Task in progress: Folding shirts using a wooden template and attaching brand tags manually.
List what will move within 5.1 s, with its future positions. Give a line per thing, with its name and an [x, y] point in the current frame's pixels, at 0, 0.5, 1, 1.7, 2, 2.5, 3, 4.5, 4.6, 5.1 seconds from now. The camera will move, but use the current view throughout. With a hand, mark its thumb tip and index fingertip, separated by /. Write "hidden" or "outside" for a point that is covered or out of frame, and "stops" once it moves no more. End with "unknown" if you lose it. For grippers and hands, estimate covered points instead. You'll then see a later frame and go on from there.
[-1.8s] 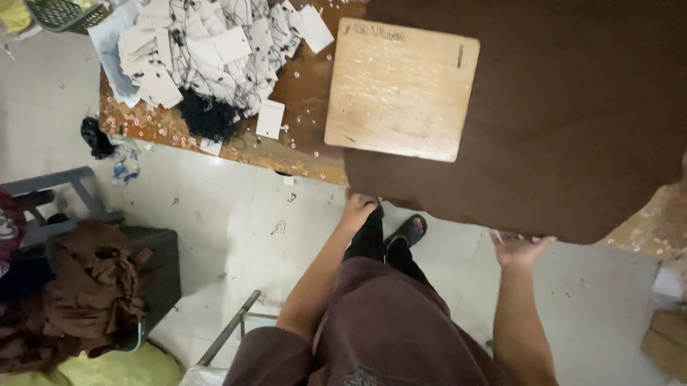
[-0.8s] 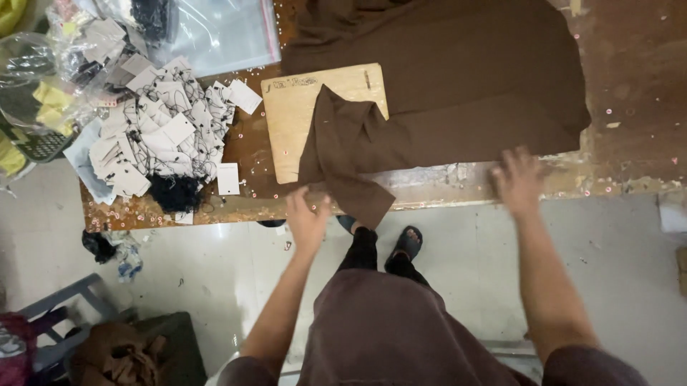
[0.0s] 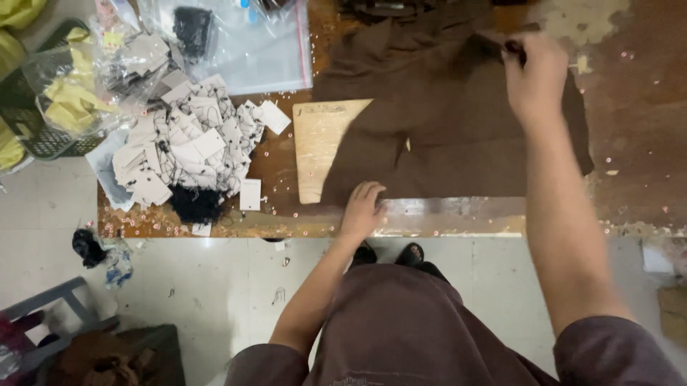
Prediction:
brown long-sleeved shirt: [451, 123] [479, 111] [460, 105] [450, 136] [434, 135] [448, 132] [447, 148] [465, 152] [457, 149] [459, 156]
left hand: [388, 203]/[384, 189] [372, 160]/[364, 159] [357, 61]/[335, 51] [363, 156]/[357, 142] [361, 153]/[353, 144] [367, 160]/[367, 161] [363, 172]/[360, 175] [569, 196]/[563, 182] [529, 199]/[524, 193] [516, 199]/[517, 203]
right hand: [508, 61]/[508, 53] [563, 149]/[560, 137] [520, 31]/[524, 10] [530, 114]/[533, 111] [435, 55]/[450, 58] [436, 223]/[423, 216] [403, 139]/[408, 123] [550, 112]/[544, 101] [543, 103]/[536, 101] [563, 156]/[549, 149]

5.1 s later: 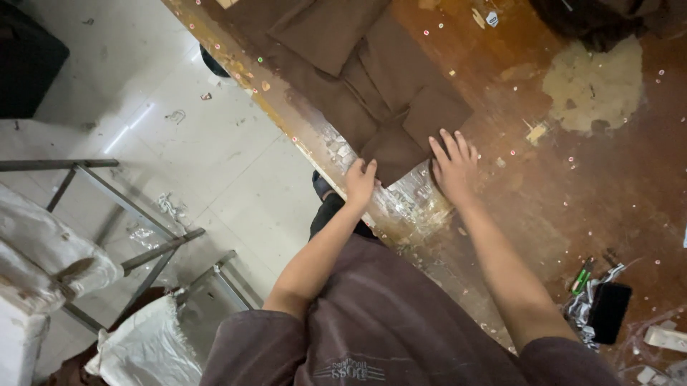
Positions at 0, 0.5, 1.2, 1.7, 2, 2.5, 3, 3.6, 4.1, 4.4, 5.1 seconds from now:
square wooden folding board: [227, 3] [227, 3] [227, 3] [307, 52] [339, 120] [358, 131] [477, 127] [491, 115] stops
brown long-sleeved shirt: [365, 75] [318, 36] outside outside [294, 54] [314, 61] [314, 49] outside outside outside [295, 60]
white paper hang tag: hidden hidden hidden hidden hidden hidden hidden hidden hidden outside [303, 13]
left hand: [374, 163]/[373, 169] [345, 124]/[350, 117] [217, 5]/[215, 14] [209, 58]/[213, 63] [265, 123]/[263, 115] [309, 126]/[307, 129] [303, 115]/[300, 128] [232, 43]/[230, 47] outside [239, 14]/outside [304, 130]/[310, 89]
right hand: [437, 162]/[430, 140] [378, 76]/[383, 66] outside outside [340, 54]/[330, 44] [364, 125]/[361, 131] [496, 177]/[504, 181] [249, 8]/outside outside outside [320, 9]/[323, 11]

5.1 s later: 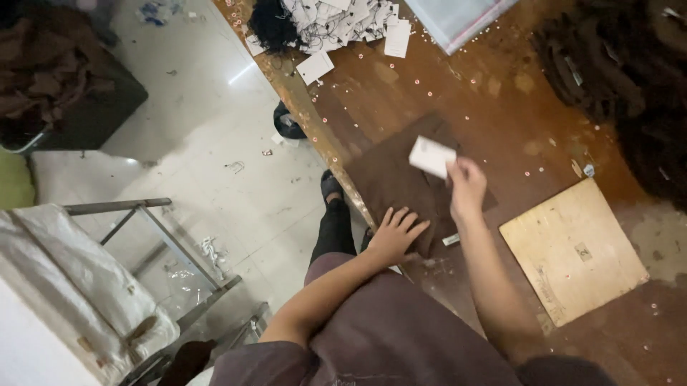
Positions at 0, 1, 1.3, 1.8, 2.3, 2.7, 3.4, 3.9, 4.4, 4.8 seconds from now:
brown long-sleeved shirt: [413, 191] [433, 210] [433, 210] [426, 192] [412, 173] [419, 179] [426, 197] stops
white paper hang tag: [432, 157] [436, 249] [430, 244] [552, 291] [496, 279] [486, 274] [483, 278] hidden hidden hidden
left hand: [415, 256]/[427, 221] [424, 247]/[421, 238] [419, 240]/[416, 234] [446, 249]/[455, 230] [444, 225]/[444, 213] [452, 239]/[449, 235] [453, 251]/[454, 251] [431, 221]/[431, 219] [449, 250]/[459, 236] [449, 254]/[462, 237]
right hand: [450, 158]/[451, 159] [461, 267]/[459, 261] [522, 263]/[518, 266] [502, 253]/[504, 248] [462, 228]/[458, 228] [452, 233]/[448, 234] [442, 254]/[441, 243] [457, 278]/[451, 269] [452, 257]/[452, 254] [449, 242]/[446, 240]

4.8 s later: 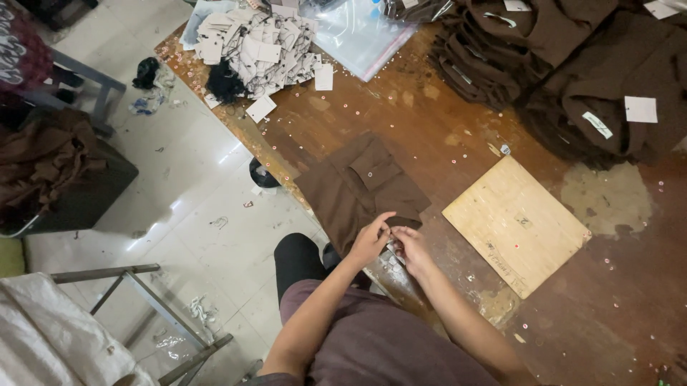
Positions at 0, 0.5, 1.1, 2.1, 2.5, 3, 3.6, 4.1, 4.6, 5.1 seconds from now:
brown long-sleeved shirt: [362, 190] [361, 191] [361, 193] [359, 191] [363, 193] [352, 191] [398, 171] outside outside hidden
white paper hang tag: hidden hidden hidden hidden [399, 247] [364, 203] [396, 186] outside outside hidden
left hand: [387, 231]/[394, 213] [387, 231]/[394, 213] [384, 232]/[391, 214] [390, 231]/[390, 220] [380, 243]/[377, 226] [340, 224]/[323, 214] [385, 176]/[375, 159] outside outside [320, 169]/[317, 151]
right hand: [394, 229]/[392, 229] [392, 230]/[390, 230] [391, 230]/[390, 230] [392, 234]/[390, 231] [396, 260]/[408, 251] [379, 174]/[393, 155] [416, 168]/[432, 159] outside [578, 10]/[598, 11] [332, 178]/[328, 162]

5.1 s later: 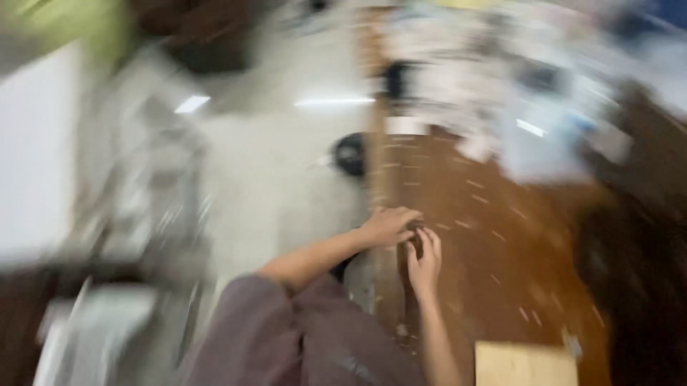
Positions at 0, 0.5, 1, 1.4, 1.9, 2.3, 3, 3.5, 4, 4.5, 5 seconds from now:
brown long-sleeved shirt: hidden outside outside outside outside outside [333, 302] [360, 370] outside [472, 282] [488, 294]
left hand: [413, 234]/[421, 216] [172, 356]/[170, 341] outside outside outside outside [271, 265]/[271, 261] [345, 297]/[348, 295] [400, 305]/[399, 308] [415, 221]/[426, 206] [503, 220]/[515, 209]
right hand: [413, 245]/[421, 232] [192, 351]/[171, 342] outside outside outside [126, 303]/[120, 298] [358, 349]/[373, 352] outside outside [493, 312]/[516, 311] [517, 357]/[534, 375]

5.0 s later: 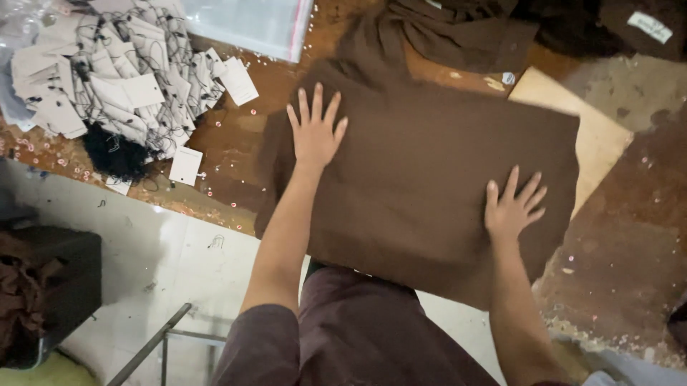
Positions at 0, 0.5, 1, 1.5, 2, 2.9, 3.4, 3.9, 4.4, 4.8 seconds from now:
square wooden folding board: [594, 139] [599, 140] outside [567, 175] [312, 163] [304, 153] stops
brown long-sleeved shirt: [419, 177] [426, 193] [426, 193] [426, 193] [426, 193] [442, 201] [438, 226] [441, 194] [426, 202] [434, 187]
left hand: [345, 121]/[338, 95] [431, 182]/[441, 162] [446, 197]/[452, 177] [300, 221]/[290, 202] [227, 203]/[227, 188] [287, 246]/[282, 231] [267, 270]/[254, 239] [253, 231]/[245, 213] [289, 266]/[304, 230] [307, 218]/[307, 192]
right hand: [492, 185]/[517, 171] [583, 206]/[584, 215] outside [497, 223]/[500, 220] [351, 217]/[368, 208] [423, 285]/[411, 269] [468, 313]/[468, 308] [464, 289]/[481, 283] [319, 252]/[320, 225] [358, 189]/[369, 177]

